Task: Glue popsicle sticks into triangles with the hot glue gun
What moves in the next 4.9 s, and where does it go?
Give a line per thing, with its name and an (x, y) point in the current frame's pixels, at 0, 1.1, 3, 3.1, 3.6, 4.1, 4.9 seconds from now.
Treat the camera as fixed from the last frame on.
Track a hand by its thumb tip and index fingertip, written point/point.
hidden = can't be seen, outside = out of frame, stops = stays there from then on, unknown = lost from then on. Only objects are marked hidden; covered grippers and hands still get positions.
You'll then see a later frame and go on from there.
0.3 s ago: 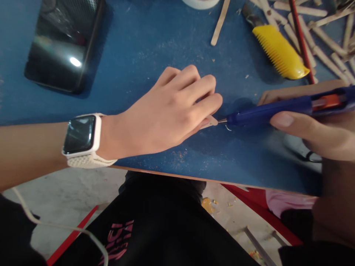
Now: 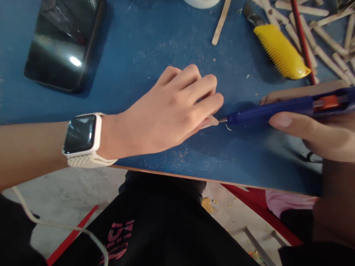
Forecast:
left hand: (211, 116)/(210, 119) (210, 116)/(206, 112) (213, 118)/(206, 111) (213, 118)/(206, 111) (212, 116)/(206, 114) (210, 117)/(206, 115) (215, 119)/(203, 112)

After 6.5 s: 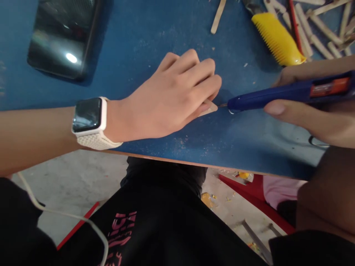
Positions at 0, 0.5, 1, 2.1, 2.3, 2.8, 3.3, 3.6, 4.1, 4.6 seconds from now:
blue hot glue gun: (301, 92) hidden hidden (320, 31) stops
popsicle stick triangle: (208, 109) (208, 106) (196, 111) (201, 112) (201, 111) (203, 113) (203, 113) (203, 113) (203, 114) (206, 108)
left hand: (214, 105)/(204, 99) (214, 100)/(203, 102) (219, 84)/(210, 89) (218, 94)/(213, 98) (221, 95)/(220, 96) (225, 95)/(227, 100) (226, 94)/(227, 100) (221, 93)/(222, 83) (225, 106)/(221, 80) (227, 99)/(218, 70)

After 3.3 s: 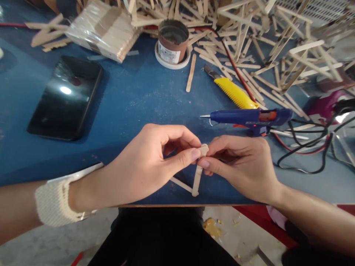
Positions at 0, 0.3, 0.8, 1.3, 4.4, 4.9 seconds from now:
blue hot glue gun: (253, 117) (253, 117) (253, 117) (253, 117) (302, 136) (316, 138)
popsicle stick triangle: (187, 170) (188, 170) (187, 170) (189, 167) (189, 154) (190, 158)
left hand: (203, 152)/(205, 157) (200, 150)/(199, 142) (205, 161)/(198, 141) (204, 157)/(194, 137) (205, 145)/(191, 123) (196, 143)/(190, 122)
right hand: (193, 171)/(201, 162) (192, 171)/(204, 163) (192, 173)/(203, 165) (192, 171)/(203, 165) (267, 147)/(265, 131) unknown

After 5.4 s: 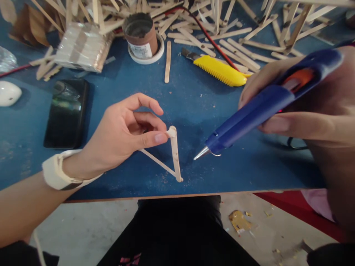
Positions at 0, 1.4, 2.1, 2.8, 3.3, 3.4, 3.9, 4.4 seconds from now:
blue hot glue gun: (277, 100) hidden (262, 104) stops
popsicle stick triangle: (164, 154) (164, 159) (164, 158) (162, 160) (160, 162) stops
left hand: (170, 138)/(160, 114) (173, 145)/(162, 120) (173, 145)/(163, 120) (178, 150)/(163, 122) (173, 151)/(164, 123) (172, 152)/(164, 124) (175, 151)/(164, 124) (174, 150)/(163, 124)

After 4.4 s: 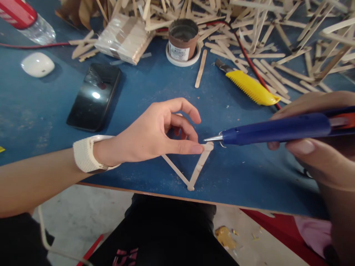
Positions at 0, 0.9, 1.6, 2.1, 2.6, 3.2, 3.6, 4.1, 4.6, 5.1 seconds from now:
blue hot glue gun: (316, 126) (306, 94) (261, 103) (241, 103) stops
popsicle stick triangle: (186, 163) (182, 163) (181, 158) (180, 137) (191, 147) (190, 154) stops
left hand: (206, 153)/(197, 126) (204, 156)/(194, 129) (203, 150)/(187, 128) (203, 121)/(171, 111) (205, 129)/(179, 111) (205, 132)/(186, 121) (200, 133)/(188, 120) (200, 136)/(187, 120) (200, 133)/(188, 120) (197, 133)/(188, 120)
right hand: (271, 141)/(277, 123) (272, 105)/(273, 111) (264, 110)/(284, 91) (196, 133)/(196, 132) (195, 139)/(203, 139) (188, 155)/(202, 149) (191, 153)/(203, 148) (190, 153)/(203, 149) (189, 156)/(202, 149) (187, 161)/(201, 150)

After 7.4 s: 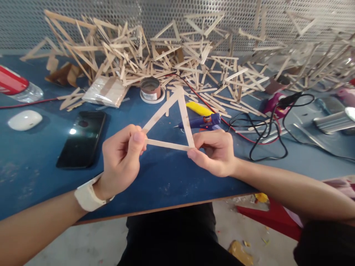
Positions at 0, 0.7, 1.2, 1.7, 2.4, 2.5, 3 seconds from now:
popsicle stick triangle: (172, 126) (170, 122) (174, 159) (167, 150) (145, 118) (143, 119) (147, 120)
left hand: (141, 132)/(141, 153) (140, 133)/(141, 154) (148, 145)/(150, 156) (156, 143)/(155, 154) (142, 109)/(135, 123) (141, 109)/(132, 110) (198, 129)/(204, 111)
right hand: (185, 153)/(199, 161) (199, 139)/(201, 153) (196, 165)/(214, 170) (193, 156)/(205, 166) (226, 137)/(231, 145) (255, 118)/(253, 125) (244, 131)/(243, 129)

